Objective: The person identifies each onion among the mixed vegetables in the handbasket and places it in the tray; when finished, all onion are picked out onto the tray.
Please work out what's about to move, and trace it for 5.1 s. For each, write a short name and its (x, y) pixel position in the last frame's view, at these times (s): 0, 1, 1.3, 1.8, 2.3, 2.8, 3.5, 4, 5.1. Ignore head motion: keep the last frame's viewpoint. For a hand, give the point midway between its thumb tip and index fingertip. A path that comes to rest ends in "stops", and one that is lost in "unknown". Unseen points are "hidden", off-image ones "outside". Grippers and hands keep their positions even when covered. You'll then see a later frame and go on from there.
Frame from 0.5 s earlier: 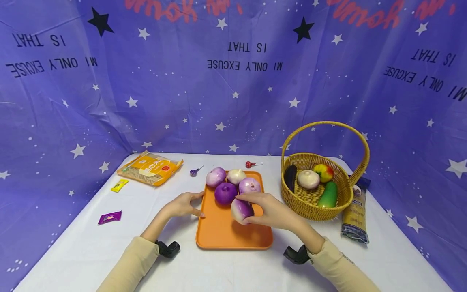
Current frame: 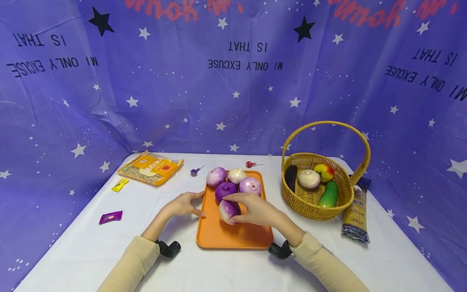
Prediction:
right hand: (227, 212) (226, 217) (226, 216) (227, 215) (231, 213) (259, 207) (294, 176) (299, 168) (304, 177)

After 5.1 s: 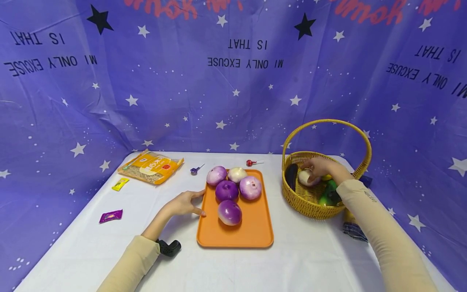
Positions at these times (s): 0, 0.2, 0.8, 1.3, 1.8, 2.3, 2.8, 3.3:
pale white onion: (307, 177) (307, 177) (308, 172) (307, 168) (303, 178) (287, 196) (264, 209) (255, 212)
right hand: (305, 176) (304, 176) (305, 171) (304, 169) (302, 177) (287, 197) (264, 210) (253, 211)

